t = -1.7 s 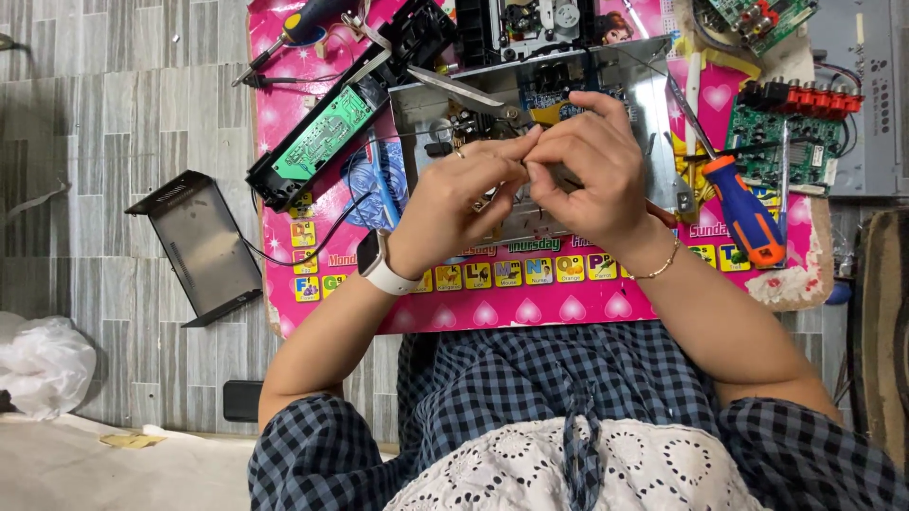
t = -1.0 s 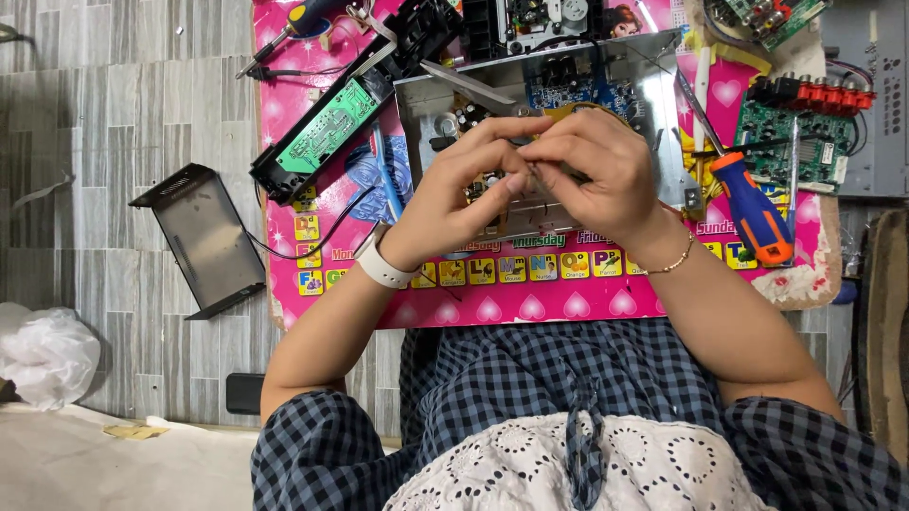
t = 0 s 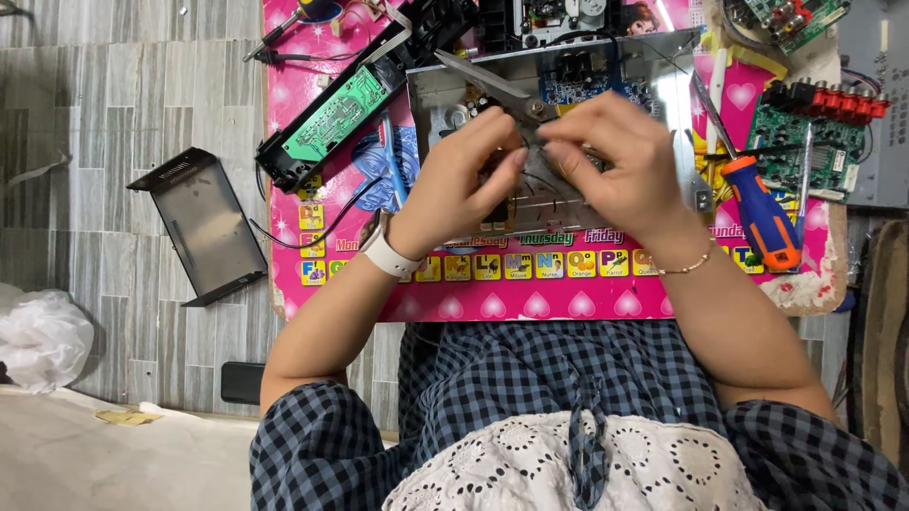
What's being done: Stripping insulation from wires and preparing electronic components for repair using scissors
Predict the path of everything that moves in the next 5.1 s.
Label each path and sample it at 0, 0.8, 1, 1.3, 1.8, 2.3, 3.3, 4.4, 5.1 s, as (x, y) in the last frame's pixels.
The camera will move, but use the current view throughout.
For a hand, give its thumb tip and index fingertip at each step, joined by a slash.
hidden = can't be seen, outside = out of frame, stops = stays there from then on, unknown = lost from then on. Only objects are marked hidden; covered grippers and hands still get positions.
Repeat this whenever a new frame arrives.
yellow-handled scissors: (535, 108) (545, 109) (544, 100) (530, 115) (526, 111) (529, 109) (588, 101) (688, 52) (618, 86)
thin black wire: (523, 142) (442, 78) (440, 82) (446, 91) (461, 97) (471, 90) (543, 110) (550, 124) (528, 100)
left hand: (519, 160)/(510, 159) (405, 57)/(398, 72) (406, 58)/(401, 77) (425, 76)/(425, 81) (456, 96)/(450, 86) (466, 97)/(462, 89) (549, 166)/(543, 163) (559, 184)/(560, 167) (528, 144)/(527, 146)
right hand: (553, 147)/(545, 132) (590, 153)/(602, 121) (584, 150)/(593, 132) (538, 188)/(554, 156) (508, 197)/(554, 130) (518, 188)/(546, 130) (557, 162)/(573, 140) (578, 144)/(610, 118) (639, 151)/(575, 167)

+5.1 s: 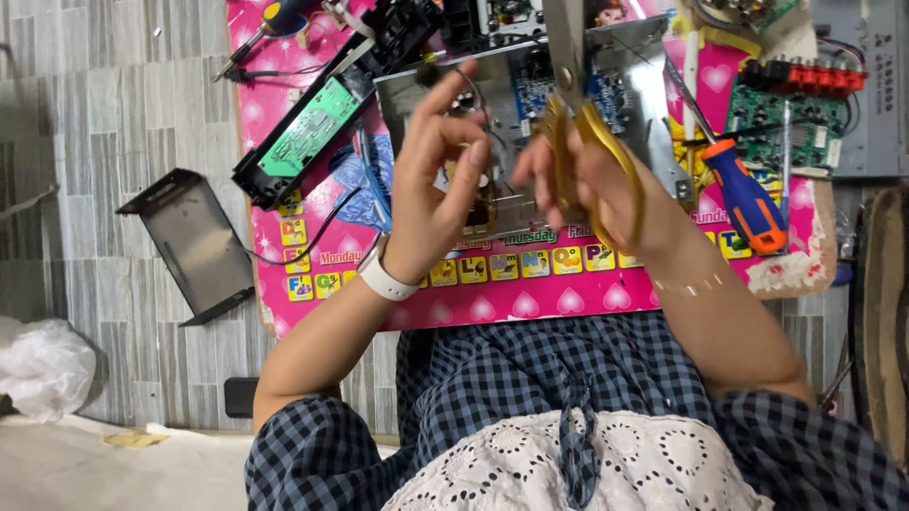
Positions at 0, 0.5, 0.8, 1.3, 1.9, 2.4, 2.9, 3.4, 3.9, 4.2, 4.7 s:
yellow-handled scissors: (567, 81) (549, 274) (550, 276) (553, 282) (591, 283) (709, 193) (748, 192) (726, 195) (733, 166) (594, 238) (712, 193)
thin black wire: (481, 102) (426, 97) (420, 106) (431, 116) (491, 186) (548, 226) (572, 272) (552, 278) (562, 214) (552, 221) (574, 205)
left hand: (486, 146)/(487, 147) (458, 164)/(452, 155) (456, 167)/(445, 160) (459, 176)/(449, 171) (470, 185)/(477, 176) (542, 235)/(546, 232) (560, 249)/(552, 244) (569, 247)/(574, 208) (552, 207)/(557, 203) (558, 226)/(552, 218) (556, 203)/(552, 205)
right hand: (590, 145)/(536, 165) (584, 333)/(548, 329) (577, 338)/(549, 325) (593, 341)/(563, 340) (640, 333)/(560, 334) (586, 241)/(617, 231) (590, 236)/(629, 225) (574, 236)/(612, 230) (582, 225)/(628, 219) (547, 233)/(591, 222) (600, 185)/(642, 201)

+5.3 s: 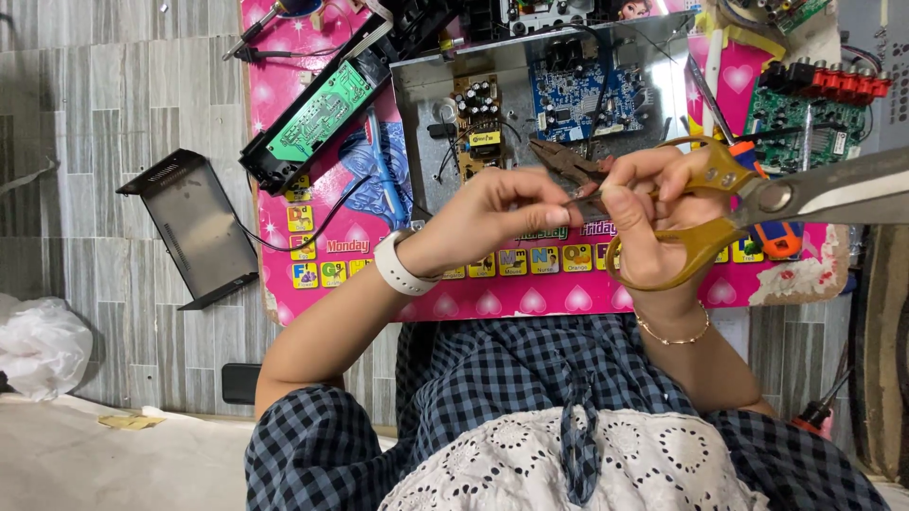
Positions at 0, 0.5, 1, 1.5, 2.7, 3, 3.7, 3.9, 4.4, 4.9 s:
yellow-handled scissors: (771, 197) (630, 163) (581, 209) (589, 218) (597, 231) stops
thin black wire: (579, 202) (506, 135) (519, 229) (521, 240) (522, 248) stops
left hand: (571, 217)/(576, 222) (469, 129)/(486, 139) (474, 166)/(506, 152) (485, 187)/(512, 165) (483, 198)/(515, 174) (481, 201)/(515, 180) (486, 204)/(515, 180) (488, 193)/(511, 176) (496, 191)/(512, 179) (490, 196)/(511, 180)
right hand: (605, 183)/(662, 199) (602, 210)/(591, 177) (597, 288)/(569, 243) (616, 286)/(585, 264) (614, 303)/(591, 272) (635, 316)/(586, 267) (615, 321)/(596, 259) (621, 298)/(611, 254) (615, 306)/(595, 267) (616, 316)/(589, 268)

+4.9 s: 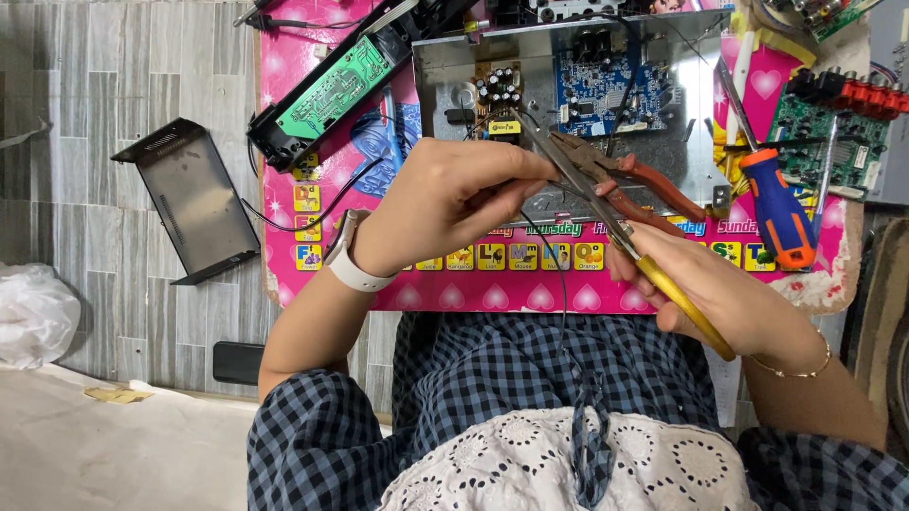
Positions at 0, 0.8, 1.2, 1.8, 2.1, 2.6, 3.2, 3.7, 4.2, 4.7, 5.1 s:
yellow-handled scissors: (622, 237) (618, 239) (619, 239) (619, 236) (646, 222) (603, 170) (598, 183) stops
thin black wire: (548, 247) (547, 249) (546, 248) (549, 243) (551, 236) (601, 223) (583, 210) (583, 193) (600, 211) (587, 203) (577, 206)
left hand: (521, 192)/(546, 177) (522, 193)/(546, 179) (518, 196)/(543, 178) (517, 188)/(533, 177) (523, 176)/(540, 164) (532, 185)/(543, 176) (573, 219)/(572, 202) (566, 200)/(569, 195) (576, 231)/(581, 225) (571, 217)/(569, 217) (567, 198)/(567, 201)
right hand: (641, 322)/(610, 272) (645, 324)/(611, 269) (628, 318)/(605, 240) (634, 286)/(634, 284) (651, 261)/(628, 259) (626, 221)/(671, 179) (585, 218)/(600, 204) (638, 203)/(649, 195) (624, 196)/(628, 194) (688, 197)/(698, 197) (702, 240)/(684, 238)

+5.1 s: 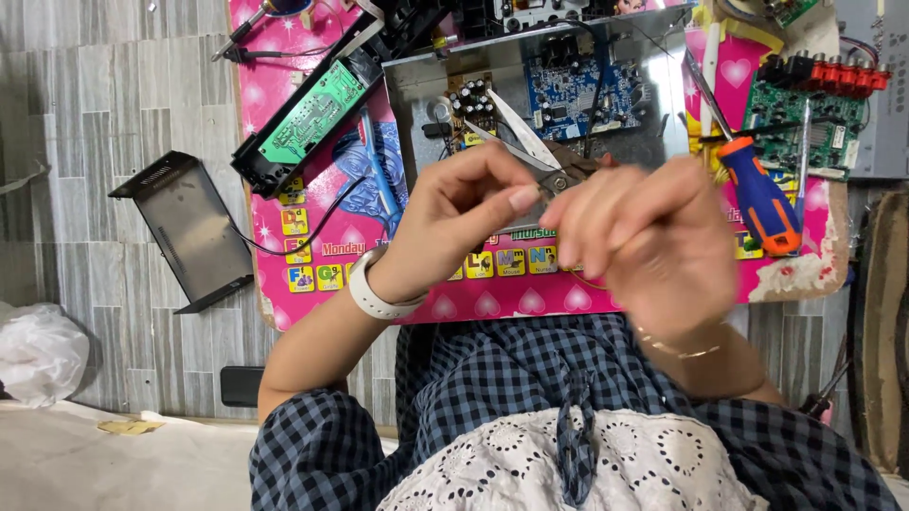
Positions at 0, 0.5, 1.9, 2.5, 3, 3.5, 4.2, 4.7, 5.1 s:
thin black wire: (537, 206) (515, 224) (532, 208) (530, 232) (500, 271) (533, 265) (572, 243) (577, 247) (561, 250)
left hand: (526, 199)/(527, 202) (503, 208)/(512, 210) (525, 190)/(525, 194) (528, 198)/(528, 212) (466, 121)/(469, 126) (500, 150)/(480, 169) (575, 242)/(571, 228) (566, 238)/(567, 231) (533, 198)/(536, 202)
right hand: (641, 232)/(630, 230) (509, 324)/(518, 313) (546, 206)/(541, 203) (566, 215)/(537, 221) (540, 318)/(529, 333) (589, 250)/(577, 253) (597, 232)/(577, 237) (601, 236)/(587, 263) (599, 308)/(592, 315)

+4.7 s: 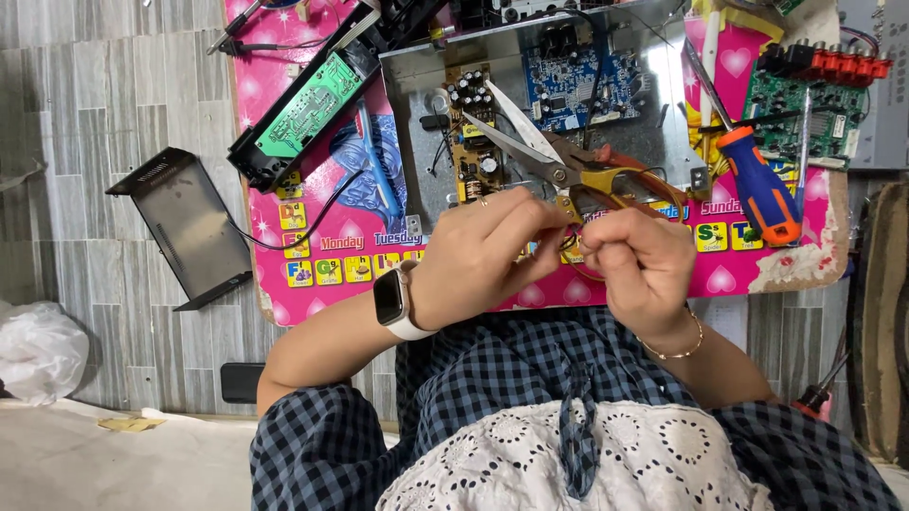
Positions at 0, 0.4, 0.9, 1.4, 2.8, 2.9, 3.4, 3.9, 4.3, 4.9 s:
thin black wire: (575, 238) (559, 243) (541, 247) (578, 234) (584, 226) (583, 228) (428, 303) (440, 296) (444, 295) (558, 189)
left hand: (564, 230)/(565, 223) (531, 190)/(533, 194) (534, 181)/(533, 182) (568, 236)/(573, 229) (565, 220)/(573, 220) (557, 228)/(565, 226) (516, 187)/(529, 173) (499, 152)/(507, 141) (521, 177)/(528, 162) (548, 199)/(548, 182)
right hand: (600, 227)/(586, 256) (598, 301)/(592, 308) (589, 226)/(575, 240) (607, 207)/(591, 200) (669, 193)/(655, 199) (689, 189)/(683, 195) (826, 155)/(820, 167) (891, 144)/(852, 153) (692, 207)/(712, 217) (576, 193)/(567, 187)

